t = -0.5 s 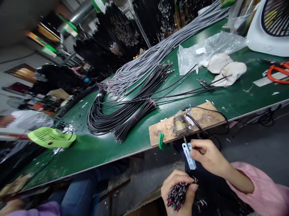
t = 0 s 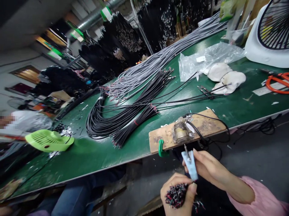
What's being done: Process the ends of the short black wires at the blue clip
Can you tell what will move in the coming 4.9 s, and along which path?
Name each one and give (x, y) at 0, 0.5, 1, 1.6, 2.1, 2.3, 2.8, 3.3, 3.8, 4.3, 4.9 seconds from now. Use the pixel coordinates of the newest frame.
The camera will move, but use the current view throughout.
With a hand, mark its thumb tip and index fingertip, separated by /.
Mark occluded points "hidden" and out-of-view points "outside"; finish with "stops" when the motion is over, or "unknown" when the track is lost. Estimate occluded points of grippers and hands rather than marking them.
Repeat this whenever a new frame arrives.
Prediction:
bundle of short black wires: (177, 195) (182, 192) (183, 196) (185, 197) (180, 193) (172, 194) (177, 201) (176, 194) (182, 195) stops
left hand: (195, 182)/(194, 186) (197, 192)/(193, 190) (198, 189)/(193, 193) (199, 190)/(195, 199) (195, 185)/(194, 190) (190, 186)/(189, 189) (197, 190)/(195, 194) (196, 182)/(194, 186) (196, 187)/(196, 192) (196, 190)/(189, 190) (197, 189)/(190, 188)
right hand: (193, 151)/(186, 166) (199, 188)/(195, 194) (198, 186)/(196, 188) (201, 187)/(199, 187) (202, 181)/(198, 186) (202, 177)/(200, 180) (194, 170)/(194, 178) (190, 152)/(185, 167) (194, 180)/(193, 182) (198, 182)/(198, 190) (202, 180)/(202, 184)

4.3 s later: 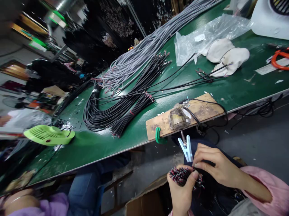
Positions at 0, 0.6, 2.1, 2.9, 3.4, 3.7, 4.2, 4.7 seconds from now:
bundle of short black wires: (180, 176) (181, 175) (167, 180) (172, 179) (174, 180) (184, 177) (182, 180) (179, 179)
left hand: (194, 171)/(187, 171) (194, 170)/(188, 169) (184, 171)/(182, 173) (191, 163)/(189, 167) (193, 170)/(194, 175) (197, 170)/(192, 171) (195, 174)/(190, 176) (192, 173)/(190, 176)
right hand: (195, 164)/(195, 171) (199, 162)/(198, 165) (187, 163)/(180, 163) (184, 137)/(181, 150) (194, 144)/(191, 150) (193, 168)/(193, 172) (196, 170)/(193, 170) (194, 168)/(193, 170)

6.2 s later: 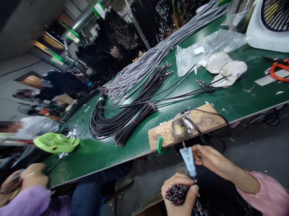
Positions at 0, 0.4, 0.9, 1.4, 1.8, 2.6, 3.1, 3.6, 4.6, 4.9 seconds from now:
bundle of short black wires: (177, 194) (183, 191) (186, 191) (184, 193) (187, 194) (181, 192) (179, 189) (182, 192) (177, 193) (183, 188)
right hand: (196, 147)/(189, 156) (198, 187)/(196, 187) (196, 186)/(195, 187) (201, 176)/(205, 187) (203, 179)/(198, 182) (199, 177)/(198, 179) (200, 177)/(198, 182) (197, 176)/(200, 183) (194, 159)/(191, 164) (194, 182)/(189, 187)

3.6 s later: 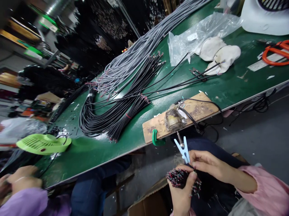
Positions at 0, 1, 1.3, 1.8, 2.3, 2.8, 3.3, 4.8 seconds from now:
bundle of short black wires: (177, 178) (173, 180) (178, 175) (177, 175) (173, 187) (172, 177) (176, 179) (181, 181)
left hand: (193, 171)/(190, 173) (191, 171)/(191, 174) (194, 168)/(188, 168) (192, 170)/(184, 172) (193, 176)/(192, 179) (190, 164)/(189, 168) (191, 170)/(191, 176) (194, 172)/(191, 176)
right hand: (192, 163)/(195, 169) (189, 148)/(186, 152) (189, 168)/(184, 173) (189, 170)/(188, 169) (186, 144)/(189, 152) (182, 136)/(179, 151) (191, 156)/(194, 160) (196, 166)/(194, 171)

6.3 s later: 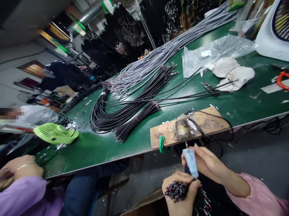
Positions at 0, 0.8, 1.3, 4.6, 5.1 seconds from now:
bundle of short black wires: (177, 190) (186, 195) (185, 197) hidden hidden
left hand: (197, 179)/(196, 186) (201, 189)/(196, 195) (200, 191)/(194, 195) unknown
right hand: (193, 146)/(186, 160) (198, 179)/(203, 189) (200, 182)/(199, 189) unknown

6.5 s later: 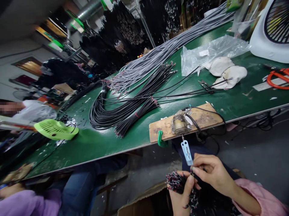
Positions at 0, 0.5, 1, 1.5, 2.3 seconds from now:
bundle of short black wires: (176, 181) (175, 180) (170, 180) (173, 180) (179, 183)
left hand: (190, 175)/(190, 179) (191, 175)/(191, 178) (190, 171)/(189, 172) (191, 173)/(191, 177) (193, 174)/(192, 177)
right hand: (192, 168)/(192, 175) (192, 168)/(193, 173) (184, 142)/(184, 154) (194, 145)/(191, 152) (191, 171)/(193, 175)

